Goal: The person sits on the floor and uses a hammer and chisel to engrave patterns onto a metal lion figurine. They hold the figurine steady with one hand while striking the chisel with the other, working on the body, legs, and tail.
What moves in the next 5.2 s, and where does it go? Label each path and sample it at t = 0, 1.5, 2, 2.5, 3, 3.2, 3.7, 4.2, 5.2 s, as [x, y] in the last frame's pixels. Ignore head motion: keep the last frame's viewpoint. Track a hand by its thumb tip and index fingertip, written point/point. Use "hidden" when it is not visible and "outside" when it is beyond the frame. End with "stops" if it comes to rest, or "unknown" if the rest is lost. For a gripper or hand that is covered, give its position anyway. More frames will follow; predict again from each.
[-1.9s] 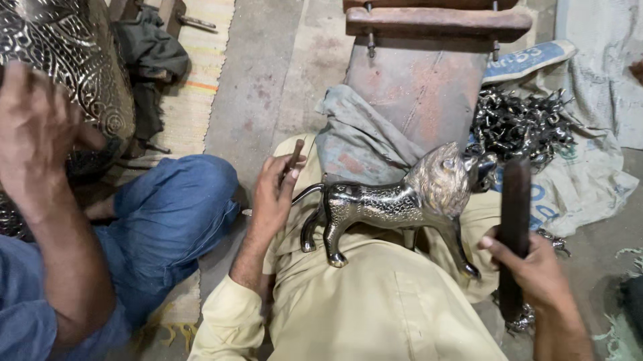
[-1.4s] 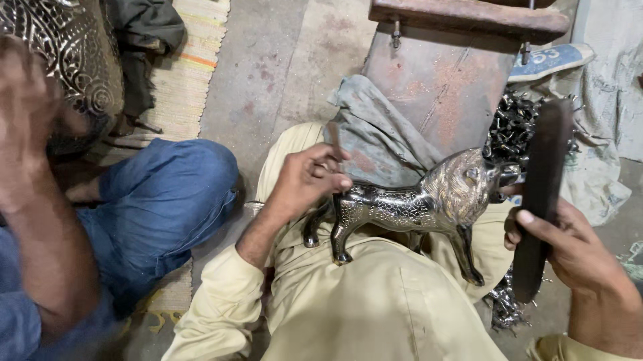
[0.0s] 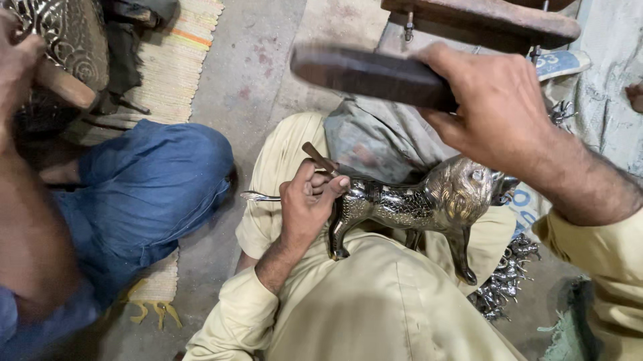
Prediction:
small metal chisel: [321, 161] [349, 160] [335, 168] [335, 157] [379, 153] [374, 155] [325, 150] [342, 154] [375, 155]
dark wooden mallet stick: [427, 88] [494, 135] [434, 89] [482, 130] [499, 138] [490, 133] [456, 119] [459, 96] [493, 143]
left hand: [345, 179]/[334, 173] [359, 179]/[356, 163] [349, 181]/[337, 179] [350, 172]/[346, 157] [372, 181]/[378, 161] [370, 180]/[375, 162] [346, 173]/[338, 160] [357, 179]/[347, 166] [369, 183]/[371, 164]
right hand: [422, 101]/[417, 69] [485, 144]/[476, 121] [408, 97]/[397, 84] [469, 141]/[456, 117] [474, 166]/[481, 131] [488, 166]/[483, 128] [454, 135]/[439, 107] [449, 106]/[426, 83] [489, 155]/[478, 126]

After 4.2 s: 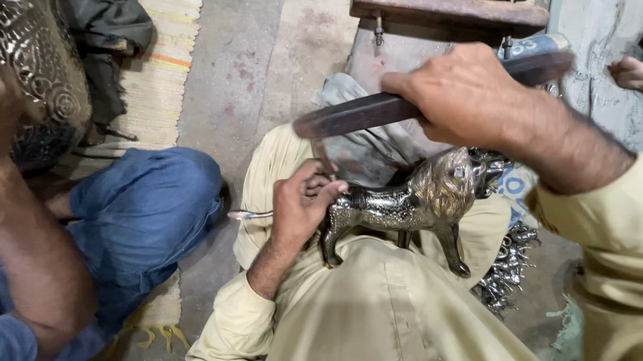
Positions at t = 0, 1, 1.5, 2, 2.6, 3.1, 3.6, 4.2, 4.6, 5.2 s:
small metal chisel: [325, 161] [358, 161] [311, 165] [329, 163] [352, 164] [370, 160] [366, 167] [329, 164] [349, 156] [368, 158]
dark wooden mallet stick: [434, 96] [475, 138] [413, 99] [433, 108] [475, 124] [481, 145] [499, 147] [429, 118] [457, 103] [478, 127]
left hand: [342, 185]/[332, 173] [355, 188]/[355, 170] [335, 183]/[326, 170] [348, 187]/[339, 175] [350, 192]/[353, 173] [359, 186]/[371, 168] [357, 194]/[364, 172] [345, 185]/[333, 172] [353, 186]/[352, 167] [359, 181]/[372, 164]
right hand: [426, 106]/[401, 85] [471, 151]/[458, 122] [418, 116]/[403, 80] [431, 119]/[403, 98] [462, 137]/[454, 105] [457, 168]/[463, 141] [482, 157]/[474, 131] [421, 124]/[402, 100] [458, 132]/[445, 112] [465, 152]/[469, 125]

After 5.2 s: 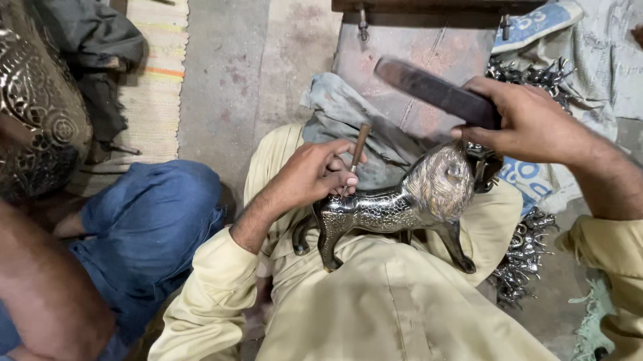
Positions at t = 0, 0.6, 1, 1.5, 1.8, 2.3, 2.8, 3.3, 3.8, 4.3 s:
small metal chisel: [358, 149] [334, 144] [316, 152] [333, 145] [343, 141] [334, 144] [305, 150] [299, 162] [313, 151] [337, 155]
dark wooden mallet stick: [472, 107] [443, 107] [395, 71] [433, 103] [448, 91] [452, 94] [437, 105] [380, 86] [423, 55] [447, 82]
left hand: [350, 174]/[362, 155] [342, 177]/[337, 159] [334, 174]/[322, 160] [343, 178]/[338, 158] [345, 169]/[347, 151] [343, 171]/[334, 156] [324, 172]/[316, 155] [324, 175]/[310, 173] [330, 170]/[322, 155] [338, 178]/[339, 157]
right hand: [460, 135]/[464, 106] [423, 122]/[424, 93] [400, 98]/[384, 66] [420, 117]/[409, 86] [433, 114]/[434, 85] [444, 108]/[424, 82] [424, 133]/[421, 105] [383, 109]/[364, 78] [407, 85]/[404, 40] [447, 113]/[431, 77]

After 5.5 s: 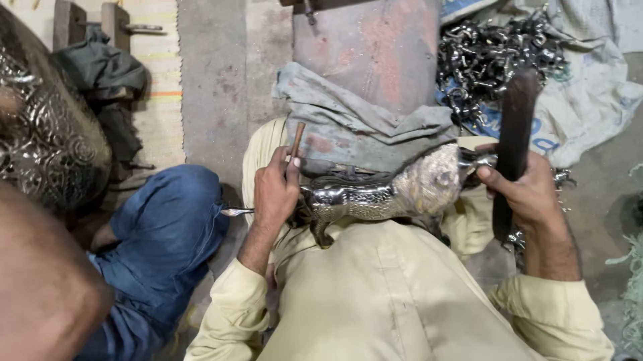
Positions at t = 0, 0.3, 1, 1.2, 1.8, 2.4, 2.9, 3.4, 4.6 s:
small metal chisel: [296, 143] [298, 165] [249, 183] [262, 185] [282, 191] [303, 170] [350, 171] [364, 181] [303, 185]
dark wooden mallet stick: [512, 152] [502, 150] [495, 141] [491, 138] [468, 112] [415, 105] [483, 151] [481, 188] [399, 134]
left hand: [295, 162]/[293, 151] [293, 177]/[296, 175] [269, 191]/[261, 182] [288, 198]/[276, 181] [308, 196]/[290, 186] [318, 189]/[306, 177] [347, 197]/[344, 171] [353, 205]/[360, 180] [325, 191]/[310, 188]
right hand: [478, 173]/[482, 157] [474, 167]/[479, 160] [467, 168]/[479, 160] [467, 163]/[474, 151] [444, 140]/[442, 103] [414, 116]/[390, 103] [475, 163]/[462, 132] [476, 202]/[473, 171] [398, 137]/[381, 120]

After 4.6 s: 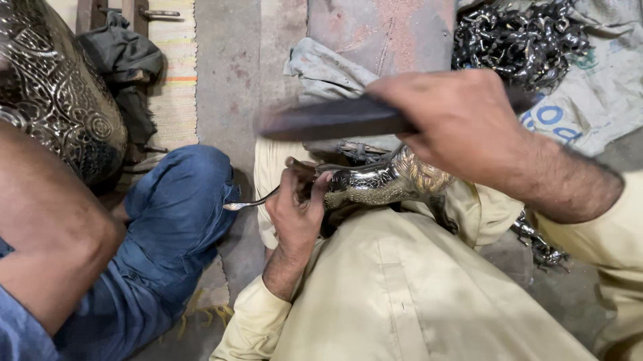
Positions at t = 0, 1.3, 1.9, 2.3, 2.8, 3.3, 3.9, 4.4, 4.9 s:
small metal chisel: [301, 167] [368, 161] [302, 170] [304, 175] [310, 166] [352, 162] [369, 171] [296, 160] [274, 152]
dark wooden mallet stick: [397, 112] [504, 139] [473, 155] [427, 109] [407, 83] [488, 117] [487, 157] [469, 125] [527, 99]
left hand: [324, 174]/[309, 171] [361, 188]/[362, 168] [325, 182]/[313, 169] [322, 180]/[307, 174] [322, 177]/[316, 167] [347, 182]/[347, 158] [349, 192]/[358, 171] [322, 173]/[308, 162] [301, 155]/[287, 147]
right hand: [395, 115]/[377, 97] [478, 172]/[489, 140] [460, 177]/[459, 133] [378, 112]/[363, 94] [414, 101]/[382, 72] [477, 132]/[458, 94] [485, 179]/[474, 143] [447, 147]/[453, 113] [490, 138]/[520, 107]

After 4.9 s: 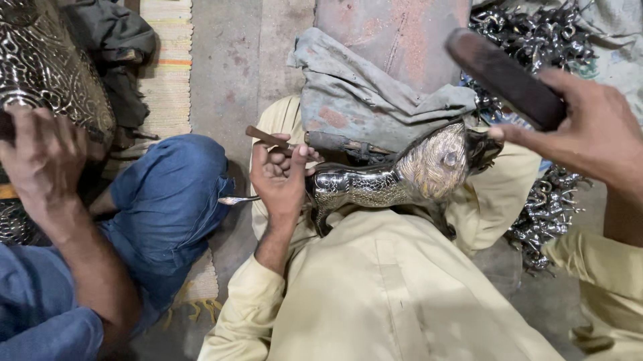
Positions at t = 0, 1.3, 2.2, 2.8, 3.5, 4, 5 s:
metal lion figurine: [382, 186] [386, 115] [371, 150] stops
small metal chisel: [275, 140] outside [331, 26] [394, 55] [395, 68] [397, 69] [393, 75]
dark wooden mallet stick: [537, 102] [496, 175] [494, 191] [517, 121] [549, 76] [571, 64] [580, 49]
left hand: [304, 146]/[289, 136] [328, 14]/[320, 13] [352, 64]/[351, 43] [383, 86]/[391, 51] [381, 92]/[393, 64] [385, 89]/[396, 64] [376, 94]/[395, 68]
right hand: [497, 140]/[529, 110] [464, 170]/[466, 170] [478, 195]/[472, 180] [491, 128]/[517, 99] [541, 95]/[540, 49] [558, 76]/[575, 28] [553, 72]/[586, 37]

